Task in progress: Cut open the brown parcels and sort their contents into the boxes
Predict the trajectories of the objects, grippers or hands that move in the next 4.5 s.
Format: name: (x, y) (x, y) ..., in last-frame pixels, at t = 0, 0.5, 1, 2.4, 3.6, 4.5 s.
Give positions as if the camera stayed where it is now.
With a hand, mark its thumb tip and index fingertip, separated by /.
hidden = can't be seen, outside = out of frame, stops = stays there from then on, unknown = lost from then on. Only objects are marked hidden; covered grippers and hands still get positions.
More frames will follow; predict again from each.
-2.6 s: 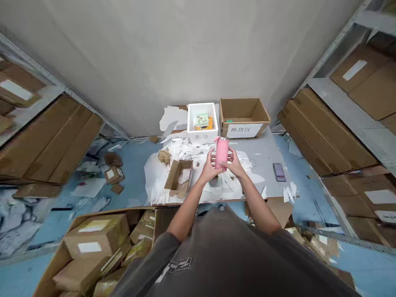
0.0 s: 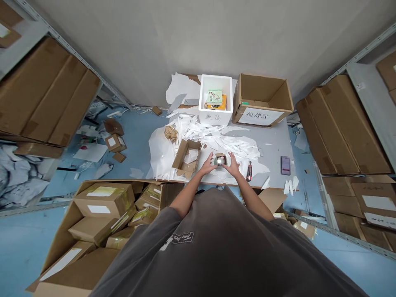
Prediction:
small green product box: (220, 161) (220, 160) (220, 161) (221, 163) (235, 130) (244, 96)
left hand: (218, 166)/(215, 153) (220, 162)/(219, 155) (220, 161)/(215, 147) (219, 168)/(221, 163) (233, 137)/(228, 126) (226, 106)/(222, 98)
right hand: (221, 163)/(227, 153) (224, 162)/(224, 161) (223, 162)/(223, 161) (224, 168)/(222, 164) (236, 128)/(239, 123) (253, 96)/(253, 93)

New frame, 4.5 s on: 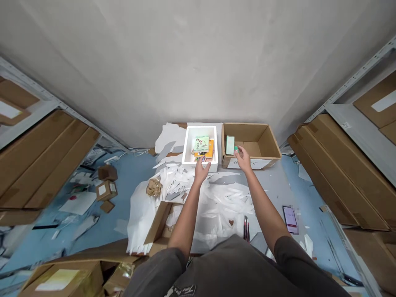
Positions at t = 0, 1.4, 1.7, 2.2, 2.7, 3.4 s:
small open cardboard box: (164, 226) (227, 238) (322, 296) outside hidden hidden
left hand: (209, 162)/(205, 154) (211, 269)/(220, 268) outside outside outside/(216, 296) outside
right hand: (235, 151)/(236, 146) (231, 273)/(232, 275) outside outside outside/(257, 283) outside

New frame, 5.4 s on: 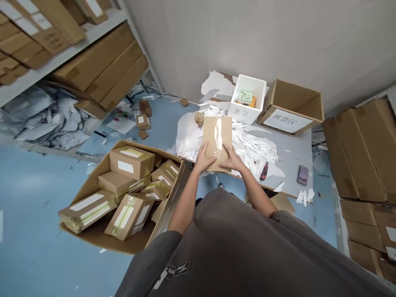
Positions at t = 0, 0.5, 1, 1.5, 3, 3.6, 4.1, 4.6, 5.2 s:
brown parcel with clear tape: (217, 142) (223, 145) (228, 145) (230, 143) (229, 146) (229, 143) (231, 148) (228, 143) (231, 148)
left hand: (215, 158)/(207, 142) (227, 156)/(221, 144) (223, 160)/(221, 145) (220, 155)/(219, 143) (231, 126)/(224, 114) (229, 150)/(224, 135) (231, 125)/(227, 115) (228, 134)/(222, 121) (229, 136)/(225, 124)
right hand: (221, 164)/(226, 143) (233, 162)/(237, 148) (233, 163)/(235, 150) (226, 157)/(232, 147) (246, 127)/(252, 121) (233, 153)/(239, 141) (249, 128)/(255, 124) (238, 138)/(246, 128) (244, 133)/(245, 125)

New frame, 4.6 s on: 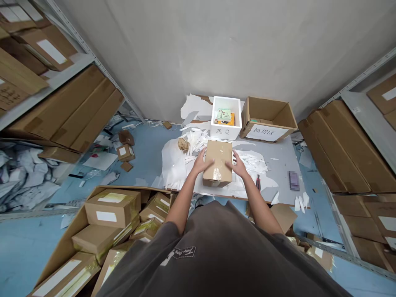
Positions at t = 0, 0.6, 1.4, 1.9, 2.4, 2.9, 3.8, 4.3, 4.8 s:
red and black utility knife: (258, 183) (258, 183) (258, 183) (259, 184) (252, 162) (221, 148) (219, 148) (221, 154) (224, 160)
left hand: (215, 162)/(207, 148) (215, 165)/(210, 152) (214, 167)/(211, 147) (213, 169)/(208, 149) (219, 168)/(212, 150) (221, 169)/(215, 150) (218, 170)/(214, 150) stops
right hand: (225, 164)/(231, 151) (229, 160)/(230, 149) (244, 170)/(246, 161) (257, 184)/(259, 184) (249, 162)/(252, 158) (219, 148)/(221, 148) (219, 150)/(221, 149) (215, 152)/(219, 148) unknown

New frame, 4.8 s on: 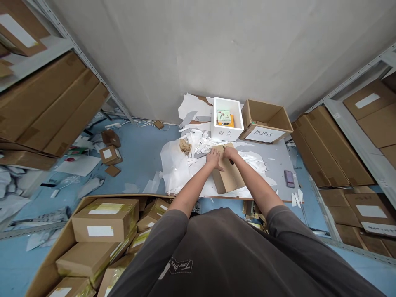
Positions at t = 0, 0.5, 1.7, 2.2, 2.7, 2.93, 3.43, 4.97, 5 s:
red and black utility knife: (232, 161) (235, 167) (247, 200) (255, 183) (256, 171) (254, 167) (264, 177) (260, 176) (260, 176)
left hand: (225, 172)/(220, 151) (224, 172)/(220, 151) (228, 171)/(222, 151) (230, 173)/(219, 155) (230, 173)/(216, 162) (240, 181)/(240, 168) (241, 186)/(242, 170) (243, 172)/(240, 161) (243, 172)/(240, 161)

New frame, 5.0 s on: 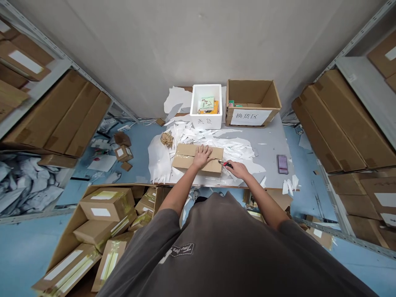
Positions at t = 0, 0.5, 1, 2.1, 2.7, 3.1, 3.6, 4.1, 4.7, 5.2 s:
red and black utility knife: (227, 164) (248, 157) hidden (224, 158) (228, 150) (228, 149) (235, 167) (239, 174) (230, 167) (230, 167)
left hand: (215, 161)/(213, 150) (214, 159)/(213, 150) (203, 158)/(199, 146) (197, 172)/(208, 163) (219, 177)/(217, 160) (219, 178)/(219, 159) (217, 179)/(217, 161) (217, 168)/(216, 153) (217, 164)/(215, 152) (217, 163)/(214, 153)
right hand: (226, 167)/(226, 165) (243, 160)/(244, 159) unknown

